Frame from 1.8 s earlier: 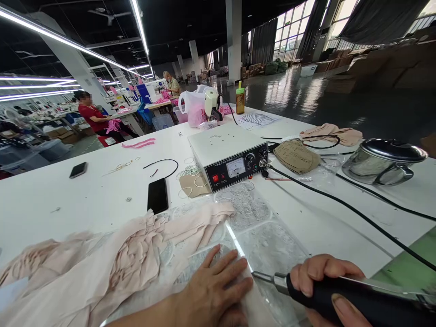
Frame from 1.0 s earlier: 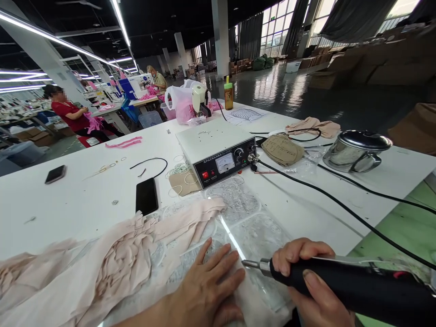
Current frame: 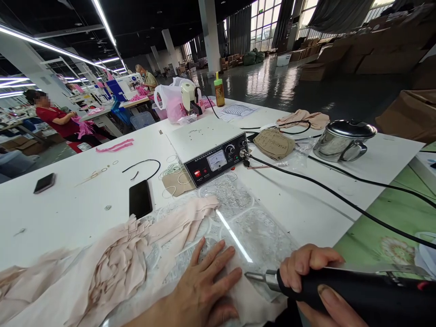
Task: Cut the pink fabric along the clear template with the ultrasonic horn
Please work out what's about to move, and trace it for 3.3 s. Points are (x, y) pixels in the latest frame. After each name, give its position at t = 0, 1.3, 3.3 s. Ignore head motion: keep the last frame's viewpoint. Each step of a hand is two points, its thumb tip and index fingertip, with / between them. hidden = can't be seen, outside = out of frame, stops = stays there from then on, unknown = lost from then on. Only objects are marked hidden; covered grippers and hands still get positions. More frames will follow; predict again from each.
black-handled ultrasonic horn: (335, 291) (339, 290) (309, 285)
pale pink fabric piece: (240, 300) (241, 305) (218, 309)
left hand: (235, 310)/(239, 272) (239, 286)/(246, 283) (242, 295)/(245, 287)
right hand: (325, 276)/(317, 273) (323, 273)/(316, 271) (315, 277)/(310, 272)

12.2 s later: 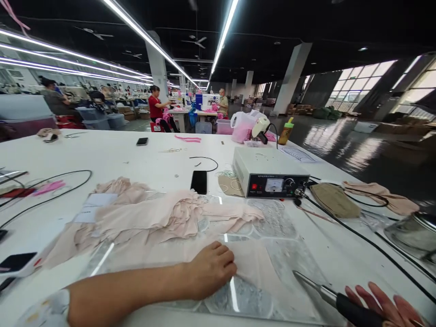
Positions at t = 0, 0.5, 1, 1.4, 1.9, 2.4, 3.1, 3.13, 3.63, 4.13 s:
pale pink fabric piece: (235, 262) (219, 285) (108, 311) (139, 277) (149, 269) (127, 269) (125, 215) (126, 214) (140, 213) (140, 212)
left hand: (229, 270)/(227, 274) (244, 272)/(245, 270) (155, 261)/(158, 270) (157, 261)/(153, 263) (154, 257)/(152, 257) (139, 260)/(145, 260) (139, 223)/(149, 208) (142, 224)/(152, 209) (150, 220)/(159, 207) (221, 215)/(222, 208)

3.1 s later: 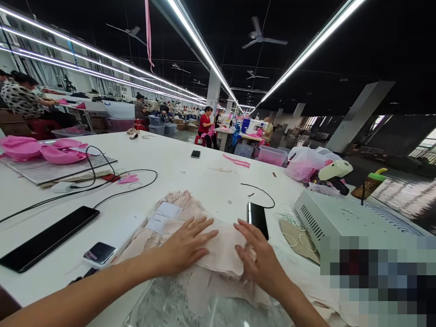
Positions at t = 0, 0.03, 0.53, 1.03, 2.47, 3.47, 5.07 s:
pale pink fabric piece: (219, 250) (220, 250) (223, 249) (215, 237) stops
pale pink fabric piece: hidden hidden hidden (318, 285) (323, 278) outside outside
left hand: (203, 248)/(215, 234) (205, 252)/(218, 237) (215, 251)/(224, 237) (301, 281)/(298, 270) (355, 261)/(350, 248) outside outside
right hand: (239, 246)/(233, 227) (237, 253)/(229, 233) (276, 302)/(261, 283) (348, 305)/(348, 295) (341, 266)/(346, 256) outside unknown

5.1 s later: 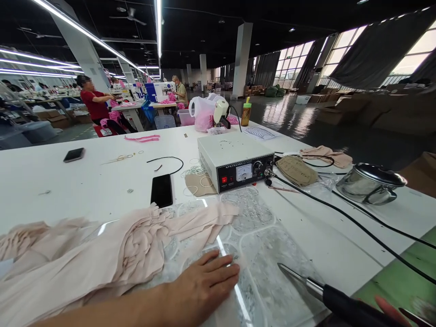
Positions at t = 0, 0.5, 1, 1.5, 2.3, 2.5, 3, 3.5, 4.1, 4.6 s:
black-handled ultrasonic horn: (361, 314) (341, 300) (321, 286) (314, 279) (306, 271) (295, 270) (292, 268) (299, 280) (311, 278) (327, 288)
pale pink fabric piece: (221, 309) (220, 308) (227, 305) (226, 303) (225, 307) (223, 310) (222, 311) (222, 317) (221, 322) (231, 321)
left hand: (228, 292)/(241, 280) (227, 292)/(239, 283) (228, 292)/(238, 284) (227, 292)/(238, 284) (228, 294)/(237, 285) (229, 296)/(237, 286) (229, 294)/(238, 285) (229, 296)/(239, 285) (230, 295)/(238, 287) (223, 324)/(231, 312)

